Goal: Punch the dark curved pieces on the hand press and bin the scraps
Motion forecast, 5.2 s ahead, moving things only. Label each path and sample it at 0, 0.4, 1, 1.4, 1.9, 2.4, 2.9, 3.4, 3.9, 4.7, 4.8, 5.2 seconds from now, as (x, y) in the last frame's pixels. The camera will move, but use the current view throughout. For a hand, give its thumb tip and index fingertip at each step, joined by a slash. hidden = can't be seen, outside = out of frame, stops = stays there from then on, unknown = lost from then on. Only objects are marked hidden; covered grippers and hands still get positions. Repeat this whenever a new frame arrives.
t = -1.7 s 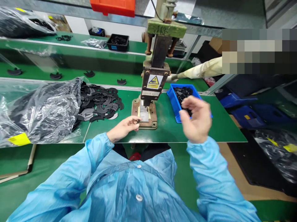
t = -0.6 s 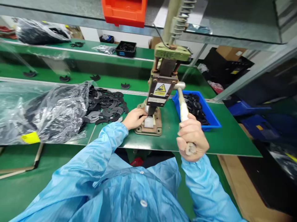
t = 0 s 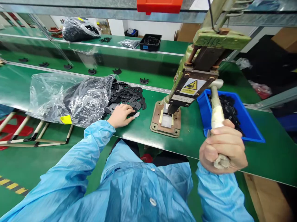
dark curved piece: hidden hidden (134, 104) (137, 106) (155, 111) (163, 111) (163, 115) (167, 116) stops
dark curved piece: hidden hidden hidden hidden hidden hidden hidden hidden (132, 115) (147, 116) (148, 113) (160, 109)
left hand: (133, 117)/(135, 112) (133, 114)/(134, 111) (130, 109)/(133, 107) (139, 106)/(138, 106) (155, 113)/(149, 113) (165, 110)/(160, 112) (168, 115)/(162, 113) (156, 111)/(154, 109) (133, 118)/(132, 113) (148, 116)/(146, 115) (151, 115)/(148, 115) (163, 111)/(159, 111)

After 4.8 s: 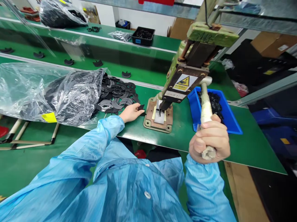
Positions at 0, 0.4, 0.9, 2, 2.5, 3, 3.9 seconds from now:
tape-wrapped press lever: (206, 113) (206, 113) (206, 113) (271, 73) (281, 73) stops
small black strip: (160, 110) (160, 110) (160, 110) (160, 111) (160, 127) (161, 131) (159, 135)
dark curved piece: (160, 112) (160, 112) (160, 112) (159, 110) (154, 127) (156, 132) (154, 140)
dark curved piece: (141, 109) (154, 104) (155, 105) (153, 110) (147, 124) (156, 125) (155, 131)
left hand: (145, 111)/(141, 111) (156, 107)/(153, 107) (158, 108)/(152, 108) (158, 108)/(152, 110) (153, 122)/(145, 123) (157, 126)/(151, 127) (163, 133)/(155, 136)
right hand: (195, 138)/(200, 142) (196, 138)/(200, 142) (197, 138)/(201, 143) (274, 97)/outside (156, 129)/(156, 126) (159, 134)/(158, 131) (159, 140)/(159, 136)

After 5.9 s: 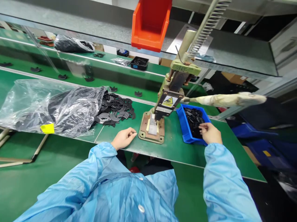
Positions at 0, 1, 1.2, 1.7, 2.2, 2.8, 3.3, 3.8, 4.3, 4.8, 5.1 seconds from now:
tape-wrapped press lever: (225, 100) (225, 100) (225, 100) (225, 100) (209, 108) (186, 123) stops
small black strip: hidden (152, 144) (152, 145) (146, 125) (152, 123) stops
dark curved piece: hidden hidden hidden hidden hidden hidden (131, 114) (138, 114) (141, 118) (150, 120) (149, 122)
left hand: (135, 134)/(135, 134) (150, 148)/(150, 145) (151, 149)/(151, 146) (144, 126)/(146, 125) (149, 124)/(153, 124) (150, 123)/(153, 124) (128, 115)/(132, 111) (136, 115)/(137, 115) (142, 119)/(138, 120) (154, 121)/(150, 121) (154, 123)/(152, 121)

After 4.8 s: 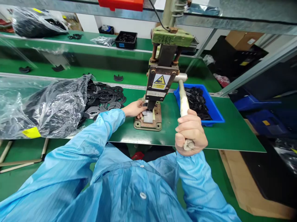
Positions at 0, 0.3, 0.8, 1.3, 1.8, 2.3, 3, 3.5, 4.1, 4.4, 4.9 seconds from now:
dark curved piece: hidden hidden hidden hidden hidden (118, 99) (131, 112) (142, 105) (143, 107) stops
dark curved piece: hidden hidden hidden (117, 105) (121, 107) (122, 110) stops
left hand: (149, 108)/(145, 108) (150, 109)/(148, 108) (146, 114)/(145, 112) (114, 109)/(116, 102) (116, 109)/(119, 106) (120, 102)/(121, 102) (131, 113)/(132, 111) (144, 107)/(140, 108) (146, 108)/(141, 109) (147, 108)/(141, 108) (147, 108)/(144, 108)

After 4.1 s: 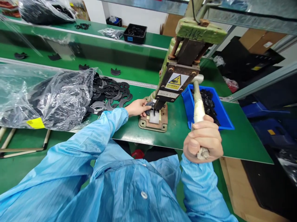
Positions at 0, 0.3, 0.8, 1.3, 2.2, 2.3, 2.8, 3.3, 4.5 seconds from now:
tape-wrapped press lever: (199, 111) (199, 110) (199, 110) (199, 111) (258, 68) (257, 70) (275, 71) stops
small black strip: (155, 110) (155, 110) (155, 110) (155, 110) (153, 111) (152, 112) (154, 133) (154, 135) (138, 97)
dark curved piece: (154, 111) (154, 111) (154, 111) (154, 111) (151, 110) (148, 112) (150, 133) (149, 135) (139, 100)
dark curved piece: (150, 107) (149, 107) (150, 107) (150, 107) (145, 110) (142, 110) (141, 130) (142, 132) (135, 95)
left hand: (153, 108)/(148, 108) (154, 108)/(148, 108) (155, 108)/(151, 108) (153, 110)/(149, 108) (151, 107)/(147, 109) (148, 109)/(142, 111) (150, 131)/(143, 131) (149, 129)/(144, 128) (140, 95)/(135, 98)
right hand: (191, 138)/(192, 141) (193, 138)/(192, 142) (190, 140)/(190, 142) (191, 141)/(192, 143) (276, 87)/outside (242, 88)/outside (147, 132)/(149, 130) (152, 138)/(153, 135) (176, 130)/(177, 124)

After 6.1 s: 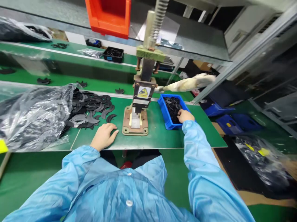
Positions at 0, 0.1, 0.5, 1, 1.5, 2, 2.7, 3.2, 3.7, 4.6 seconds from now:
tape-wrapped press lever: (187, 84) (187, 84) (187, 84) (187, 84) (187, 84) (187, 84) (177, 89) (163, 112) stops
dark curved piece: (111, 117) (111, 117) (111, 117) (111, 117) (111, 117) (111, 117) (111, 117) (111, 116) (112, 115) (123, 114)
small black strip: hidden hidden (168, 120) (134, 154) (132, 159) (126, 124) (135, 116) stops
left hand: (117, 132)/(117, 130) (117, 131)/(117, 129) (115, 130)/(115, 129) (133, 160)/(135, 151) (132, 160)/(130, 159) (127, 125)/(125, 123) (131, 117)/(134, 117) (124, 116)/(127, 114) (110, 119)/(115, 113) (125, 116)/(123, 116)

